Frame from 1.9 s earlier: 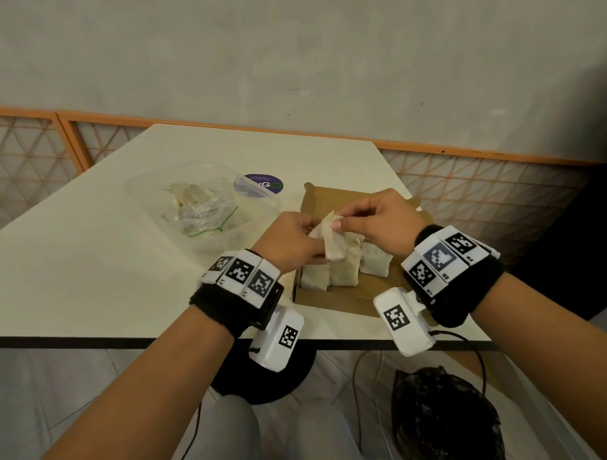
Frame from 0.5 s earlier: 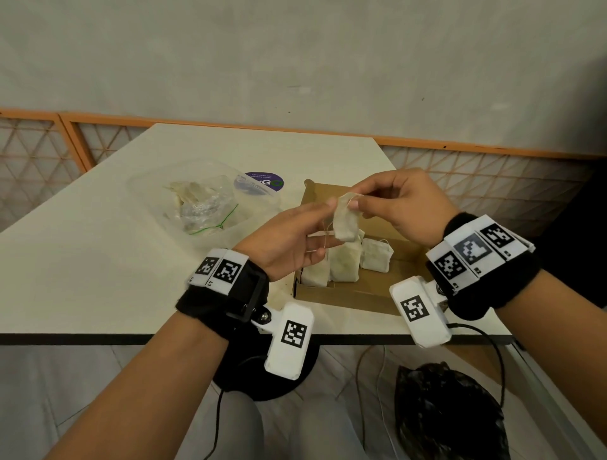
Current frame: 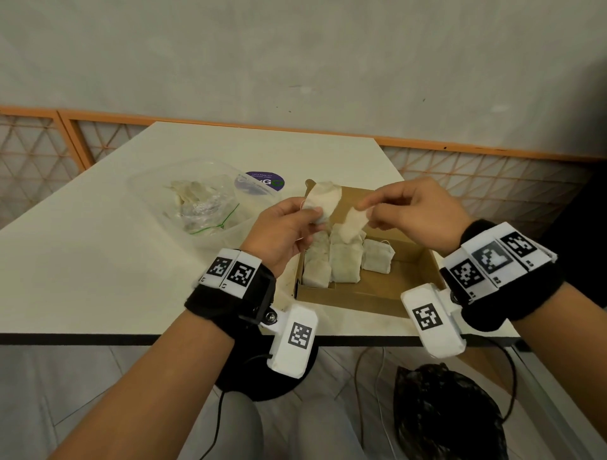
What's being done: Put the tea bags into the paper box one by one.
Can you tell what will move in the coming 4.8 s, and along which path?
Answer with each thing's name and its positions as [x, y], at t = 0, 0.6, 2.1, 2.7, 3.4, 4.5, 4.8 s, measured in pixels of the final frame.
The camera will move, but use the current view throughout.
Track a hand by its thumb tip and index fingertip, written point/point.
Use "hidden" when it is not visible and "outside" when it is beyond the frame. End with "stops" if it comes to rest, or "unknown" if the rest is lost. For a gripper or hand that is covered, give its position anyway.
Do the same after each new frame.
brown cardboard box: [363, 251] [363, 251] [363, 251] [363, 251] [380, 255] [372, 258] [367, 257]
white tea bag: [353, 224] [342, 228] [319, 273] [316, 271] [316, 277] stops
left hand: [322, 210]/[317, 207] [336, 209]/[347, 218] [305, 216]/[332, 235] [304, 193]/[330, 206] [325, 218]/[335, 229] [333, 231]/[332, 236] [300, 258]/[291, 237]
right hand: [367, 213]/[355, 208] [342, 206]/[346, 202] [317, 275]/[322, 270] [313, 294]/[312, 290] [422, 267]/[428, 250] [425, 273]/[428, 248] [419, 243]/[417, 227]

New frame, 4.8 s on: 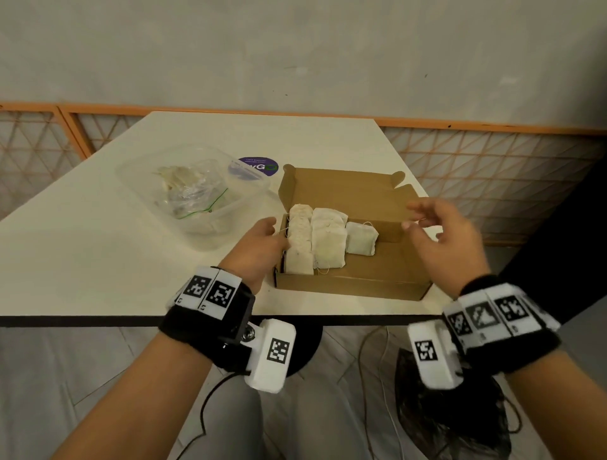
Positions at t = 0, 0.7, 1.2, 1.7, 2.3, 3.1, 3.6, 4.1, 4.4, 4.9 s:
clear plastic container: [193, 194] [193, 194] [193, 194] [193, 194] [193, 194] [197, 194] [203, 218] [189, 214] stops
bunch of white tea bags: hidden hidden hidden hidden hidden hidden [179, 210] [188, 209] [186, 174] [165, 139]
left hand: [287, 240]/[279, 220] [284, 253]/[300, 226] [285, 252]/[300, 226] [285, 251]/[297, 227] [285, 252]/[295, 227] [150, 154]/[157, 150] [162, 219]/[153, 209] [151, 219]/[133, 212] [150, 210]/[134, 192] [99, 114]/[160, 137]
right hand: [405, 221]/[403, 204] [360, 232]/[370, 210] [364, 224]/[366, 216] [368, 241]/[369, 232] [363, 232]/[374, 225] [198, 236]/[194, 219] [167, 208]/[186, 185] [203, 214]/[212, 213] [193, 176]/[200, 176] [165, 144]/[168, 140]

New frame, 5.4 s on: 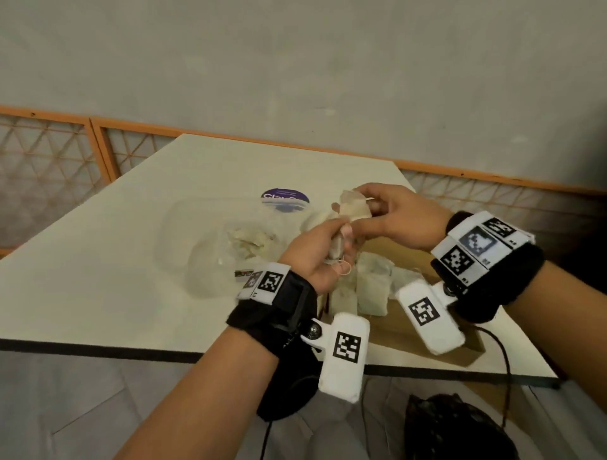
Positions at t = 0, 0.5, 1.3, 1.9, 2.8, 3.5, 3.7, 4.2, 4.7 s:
bunch of white tea bags: [340, 223] [409, 269] [400, 270] [415, 281] [403, 275] [398, 271] [400, 272] [394, 268] [389, 258]
white tea bag: hidden hidden hidden hidden [425, 321] [427, 314] [442, 290] [448, 272] [451, 300]
left hand: [349, 219]/[355, 217] [429, 269]/[429, 258] [419, 267]/[414, 265] [421, 286]/[425, 283] [420, 274]/[413, 269] [411, 270]/[408, 264] [412, 266]/[413, 263] [404, 264]/[409, 255] [394, 253]/[396, 230]
right hand: [345, 232]/[340, 207] [443, 266]/[436, 261] [443, 270]/[444, 265] [427, 255]/[434, 249] [435, 279]/[438, 271] [429, 300]/[431, 307] [444, 280]/[440, 277] [457, 262]/[454, 258] [454, 294]/[443, 267]

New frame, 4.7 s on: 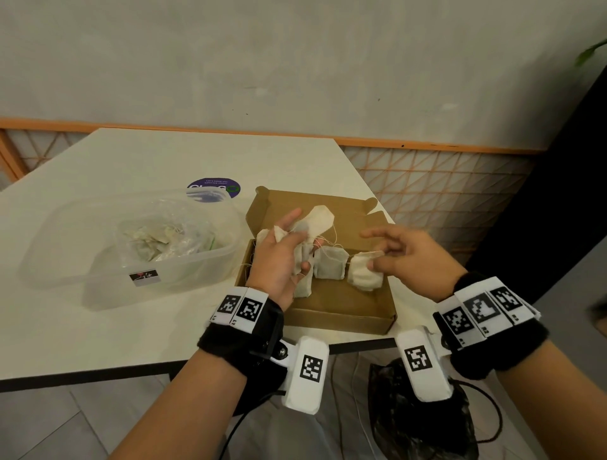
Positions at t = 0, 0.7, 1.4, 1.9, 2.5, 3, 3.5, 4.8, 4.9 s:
bunch of white tea bags: [300, 237] [294, 243] [317, 258] [313, 248] [313, 252] [308, 252] [295, 249] stops
white tea bag: [365, 271] [345, 237] [360, 253] [371, 251] [349, 254] [341, 255] [366, 284] [359, 269] [359, 270]
left hand: [306, 231]/[305, 207] [307, 228]/[306, 214] [349, 252]/[344, 251] [330, 235]/[324, 235] [342, 244]/[334, 239] [339, 243]/[331, 242] [319, 229]/[316, 229] stops
right hand: [367, 265]/[357, 240] [349, 230]/[351, 228] [356, 238]/[348, 232] [369, 241]/[366, 237] [344, 237]/[341, 238] [338, 242]/[337, 237] [365, 267]/[362, 261] [355, 285]/[357, 284] [356, 281]/[360, 278]

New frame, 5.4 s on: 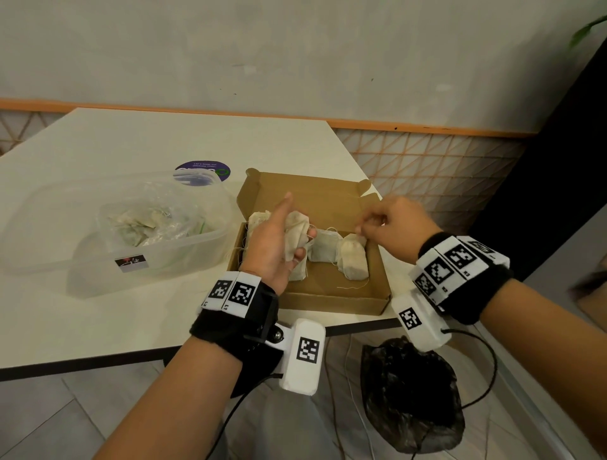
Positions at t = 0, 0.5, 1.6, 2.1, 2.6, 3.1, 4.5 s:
bunch of white tea bags: [294, 233] [304, 244] [307, 245] [299, 247] [304, 249] [305, 247] [304, 241]
white tea bag: hidden hidden [350, 232] [327, 230] [334, 236] [335, 238] [344, 243]
left hand: [291, 192]/[307, 215] [307, 210]/[326, 232] [336, 225]/[334, 229] [313, 223]/[307, 225] [326, 216]/[327, 230] [332, 222]/[326, 228] [336, 238]/[329, 229]
right hand: [358, 224]/[356, 225] [307, 247]/[320, 225] [334, 232]/[345, 217] [356, 230]/[353, 205] [342, 226]/[342, 215] [333, 234]/[337, 211] [340, 233]/[343, 230]

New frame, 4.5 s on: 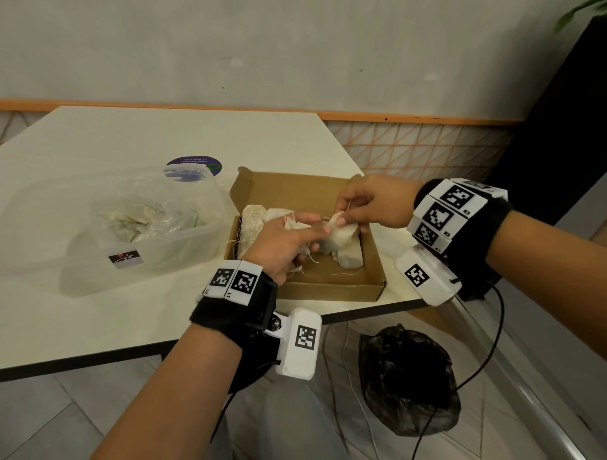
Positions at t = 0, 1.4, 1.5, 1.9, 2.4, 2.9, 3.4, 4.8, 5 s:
bunch of white tea bags: [299, 231] [287, 227] [286, 227] [291, 231] [299, 229] [291, 220] [285, 215] stops
white tea bag: [339, 232] [347, 245] [348, 244] [350, 247] hidden hidden hidden [351, 253] [351, 253]
white tea bag: hidden hidden hidden hidden hidden [315, 231] [314, 216] [329, 216] [331, 204]
left hand: [330, 227]/[323, 219] [307, 216]/[304, 210] [307, 216]/[303, 210] [300, 199]/[304, 215] [291, 198]/[317, 214] [322, 204]/[322, 218] [297, 199]/[316, 212] [322, 212]/[318, 206] [327, 211]/[318, 203]
right hand: [334, 222]/[336, 219] [350, 268]/[338, 271] [347, 263]/[336, 268] [345, 258]/[338, 247] [287, 243]/[299, 208] [322, 210]/[319, 206] [304, 228]/[314, 212] [332, 194]/[334, 196] [331, 186]/[337, 196]

